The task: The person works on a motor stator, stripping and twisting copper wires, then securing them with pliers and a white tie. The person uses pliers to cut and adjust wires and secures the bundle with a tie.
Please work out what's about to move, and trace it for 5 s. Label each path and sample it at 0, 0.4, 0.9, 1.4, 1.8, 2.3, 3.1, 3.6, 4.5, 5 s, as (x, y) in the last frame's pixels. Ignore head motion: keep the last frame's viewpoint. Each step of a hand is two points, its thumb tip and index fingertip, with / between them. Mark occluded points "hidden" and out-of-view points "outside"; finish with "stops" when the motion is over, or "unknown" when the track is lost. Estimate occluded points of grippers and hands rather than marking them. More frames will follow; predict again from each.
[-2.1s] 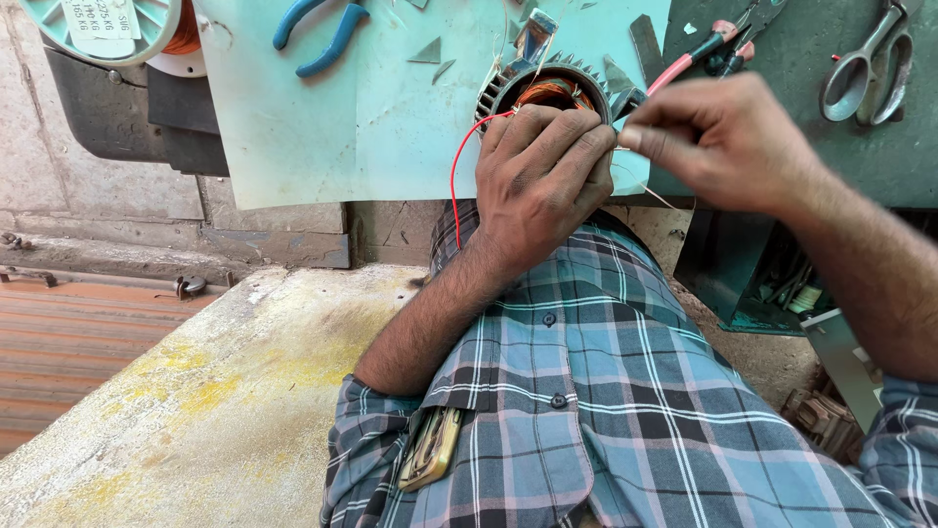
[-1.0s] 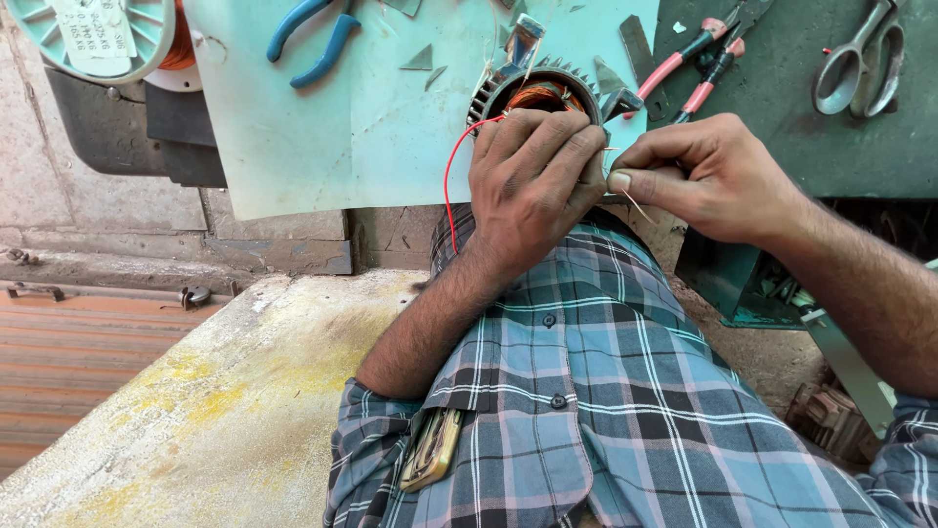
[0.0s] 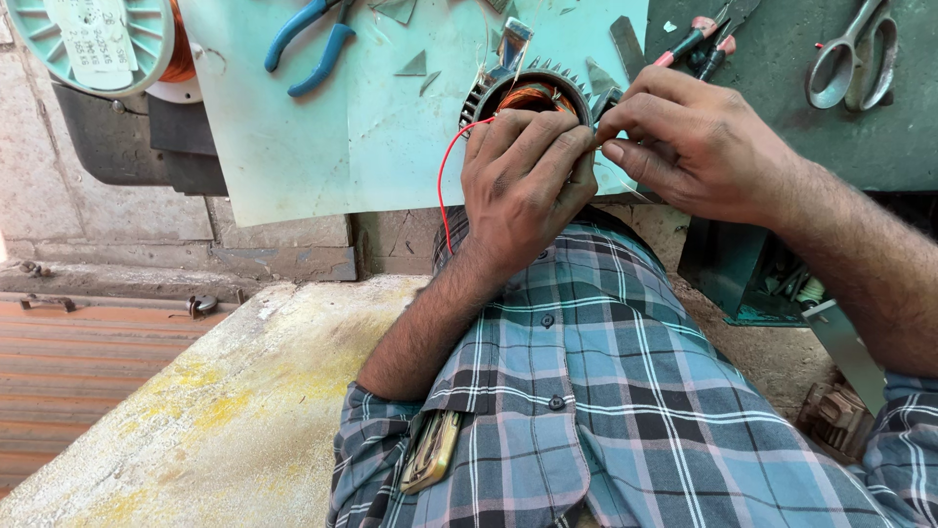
right hand: (608, 155)/(608, 127) (611, 143)/(614, 161) (608, 158)/(613, 127) (603, 157)/(606, 131) (607, 143)/(609, 148) (628, 144)/(644, 119) (616, 137)/(607, 158) (589, 166)/(595, 138) (610, 160)/(612, 133) (629, 157)/(622, 166)

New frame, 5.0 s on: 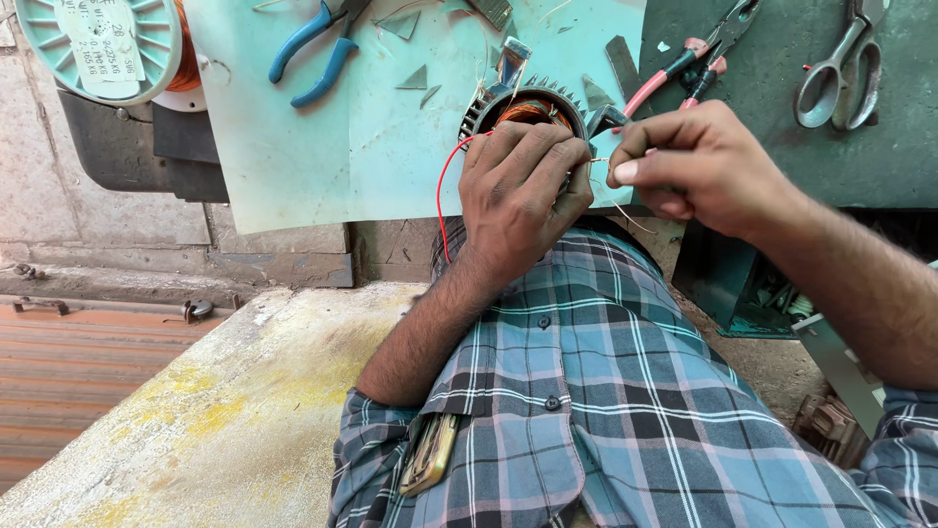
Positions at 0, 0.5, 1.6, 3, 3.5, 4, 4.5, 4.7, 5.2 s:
right hand: (625, 171)/(619, 180) (609, 169)/(620, 139) (610, 177)/(606, 152) (594, 151)/(593, 155) (563, 138)/(524, 130) (606, 175)/(614, 162) (622, 156)/(626, 142) (629, 155)/(618, 153) (622, 160)/(622, 150)

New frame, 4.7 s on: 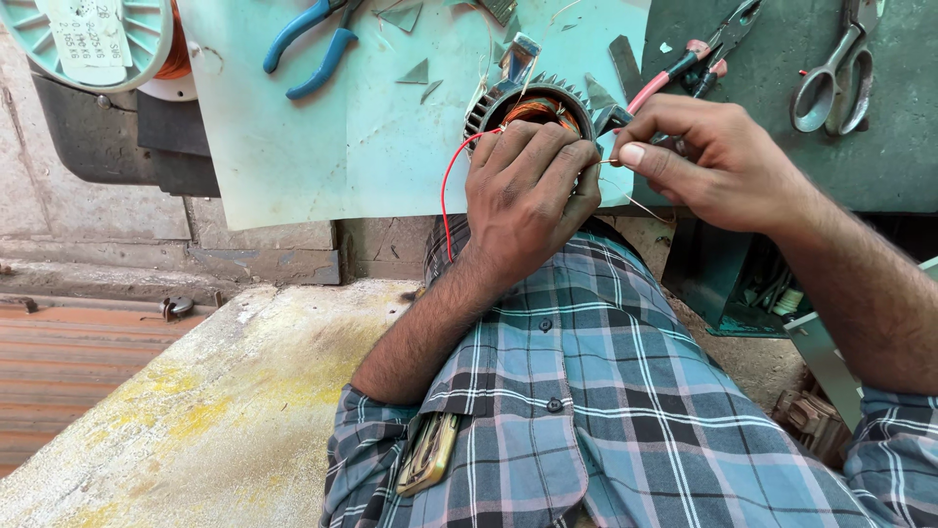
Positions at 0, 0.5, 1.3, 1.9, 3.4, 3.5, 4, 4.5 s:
right hand: (630, 157)/(619, 154) (624, 162)/(623, 152) (619, 176)/(621, 157) (648, 129)/(640, 135) (693, 61)/(700, 56) (655, 90)/(674, 60) (620, 98)/(650, 44) (624, 100)/(637, 83)

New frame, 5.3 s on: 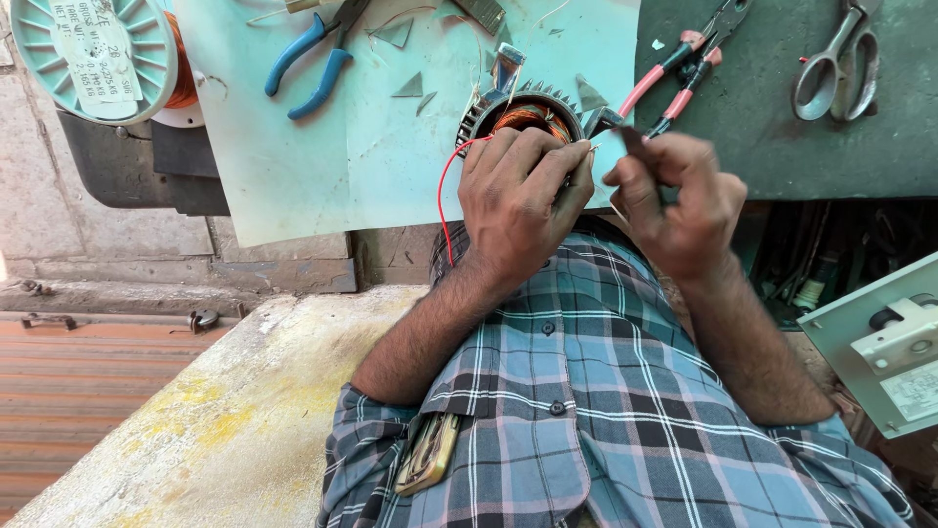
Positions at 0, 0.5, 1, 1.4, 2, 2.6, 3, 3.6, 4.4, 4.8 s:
flat dark scraper blade: (630, 142) (615, 166) (629, 158) (620, 172) (617, 170) (634, 152) (610, 182) (619, 164) (607, 181) (603, 174)
left hand: (590, 158)/(581, 147) (587, 163)/(579, 153) (591, 165)/(584, 152) (589, 167)/(582, 158) (586, 167)/(582, 155) (569, 195)/(580, 164) (578, 199)/(577, 180) (559, 176)/(563, 160) (559, 188)/(565, 170) (554, 193)/(556, 180)
right hand: (630, 161)/(651, 151) (603, 168)/(624, 159) (614, 156)/(634, 150) (606, 173)/(625, 163) (606, 176)/(624, 169) (646, 165)/(642, 147) (603, 188)/(620, 181) (611, 175)/(631, 168) (599, 190)/(617, 169) (599, 184)/(616, 162)

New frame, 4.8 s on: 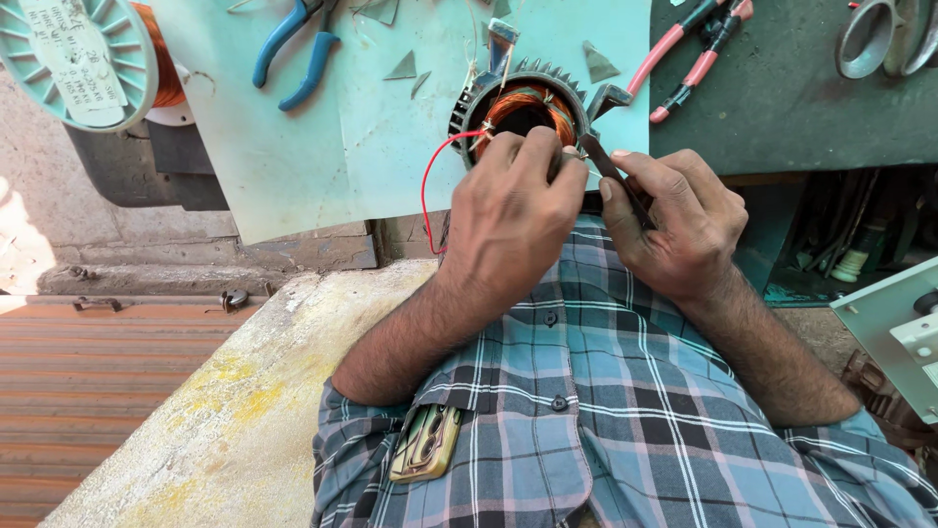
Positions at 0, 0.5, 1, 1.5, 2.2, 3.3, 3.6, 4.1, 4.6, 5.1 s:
motor stator with copper windings: (523, 123) (523, 122) (525, 127) (525, 125) (518, 129) (512, 126) (512, 126) (518, 135) (521, 120) (551, 114)
flat dark scraper blade: (608, 167) (610, 172) (613, 177) (598, 166) (620, 156) (622, 187) (623, 190) (600, 199) (584, 186) (595, 182)
left hand: (559, 189)/(560, 175) (554, 186)/(556, 176) (557, 186)/(562, 172) (558, 184)/(562, 172) (547, 205)/(564, 177) (552, 183)/(564, 160) (522, 203)/(532, 190) (533, 207)/(536, 187) (532, 205)/(534, 182) (556, 199)/(562, 175)
right hand: (607, 175)/(623, 151) (608, 178)/(623, 157) (612, 177)/(622, 157) (604, 181)/(616, 159) (620, 169)/(628, 154) (616, 203)/(638, 188) (617, 203)/(637, 190) (600, 210)/(613, 193) (590, 204)/(605, 190) (591, 201)/(613, 191)

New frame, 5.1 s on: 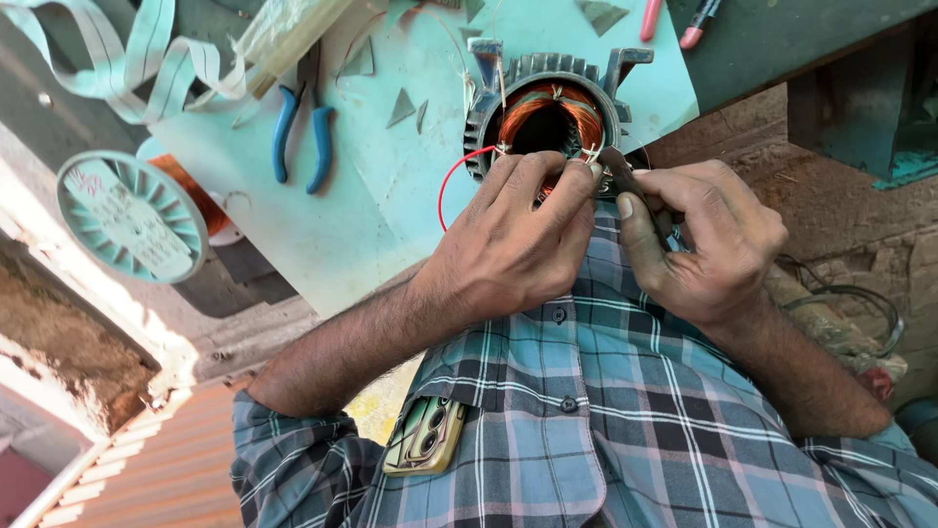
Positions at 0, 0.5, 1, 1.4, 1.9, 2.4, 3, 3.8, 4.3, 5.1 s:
motor stator with copper windings: (547, 126) (551, 119) (551, 113) (553, 114) (552, 116) (556, 118) (551, 115) (553, 110) (554, 129) (519, 176)
flat dark scraper blade: (621, 173) (631, 164) (630, 164) (634, 167) (629, 172) (634, 175) (639, 167) (628, 153) (732, 106) hidden
red-handled pliers: (676, 18) (676, 18) (676, 18) (676, 18) (676, 18) (676, 18) (676, 18) (676, 18) (676, 18) (750, 25)
left hand: (581, 208)/(579, 183) (584, 207)/(588, 179) (583, 201)/(583, 179) (585, 194)/(602, 149) (583, 196)/(601, 142) (582, 196)/(604, 143) (586, 200)/(584, 183) (582, 208)/(586, 181) (573, 199)/(606, 156) (576, 207)/(577, 172)
right hand: (623, 193)/(644, 176) (630, 183)/(648, 166) (630, 181)/(649, 172) (629, 184)/(653, 173) (625, 181)/(648, 173) (629, 185)/(649, 174) (654, 167)/(656, 156) (653, 164)/(657, 152) (738, 142)/(749, 127) (722, 30)/outside

